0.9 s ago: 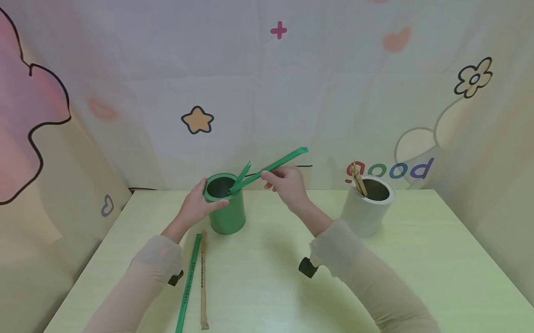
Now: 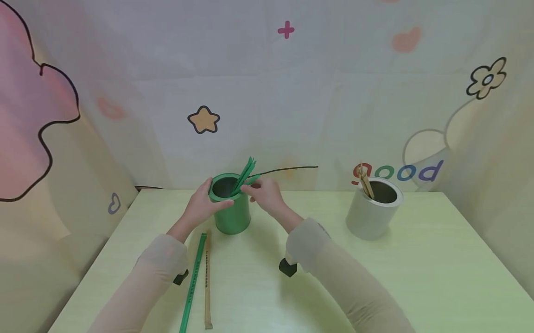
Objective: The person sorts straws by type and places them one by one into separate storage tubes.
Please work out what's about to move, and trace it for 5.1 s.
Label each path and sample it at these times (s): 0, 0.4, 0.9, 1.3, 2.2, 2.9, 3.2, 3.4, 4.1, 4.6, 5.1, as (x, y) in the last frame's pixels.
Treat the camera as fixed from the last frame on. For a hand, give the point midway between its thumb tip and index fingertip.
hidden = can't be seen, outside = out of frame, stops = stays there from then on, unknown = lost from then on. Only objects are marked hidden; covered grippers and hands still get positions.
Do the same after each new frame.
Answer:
brown paper-wrapped straw: (208, 278) (208, 278) (208, 278) (208, 278) (208, 278) (208, 278) (208, 278) (208, 278) (208, 277) (216, 275) (222, 276)
right hand: (247, 186) (247, 195) (258, 204) (286, 201) (386, 181) (390, 193) (388, 193) (387, 193) stops

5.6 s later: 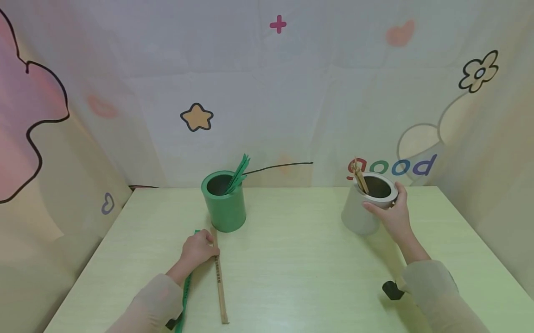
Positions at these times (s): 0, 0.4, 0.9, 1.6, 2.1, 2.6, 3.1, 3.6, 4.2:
brown paper-wrapped straw: (219, 275) (215, 278) (234, 267) (291, 212) (310, 187) (332, 175) (356, 181) (369, 186) hidden
left hand: (221, 242) (222, 242) (237, 234) (276, 192) (295, 176) (316, 168) (345, 175) (363, 180) (344, 190)

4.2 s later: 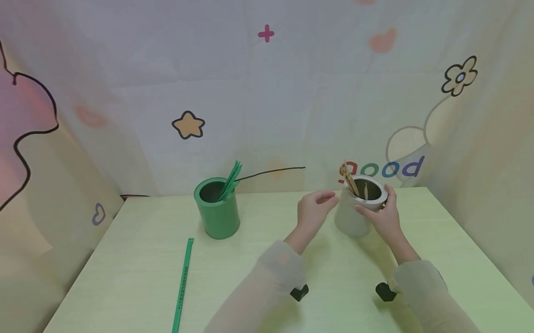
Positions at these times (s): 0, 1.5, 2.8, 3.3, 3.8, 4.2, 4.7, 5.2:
left hand: (335, 193) (253, 193) (213, 190) unknown

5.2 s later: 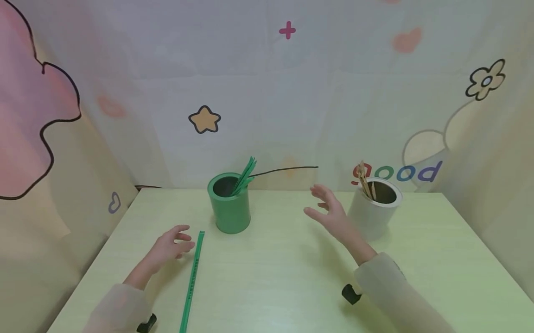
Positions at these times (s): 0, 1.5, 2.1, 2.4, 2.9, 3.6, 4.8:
green wrapped straw: (192, 281) (193, 281) (193, 280) (192, 280) (183, 268) (181, 223) (205, 172)
left hand: (201, 229) (203, 243) (206, 249) (206, 249) (202, 233) (190, 194) (206, 163)
right hand: (309, 194) (241, 187) stops

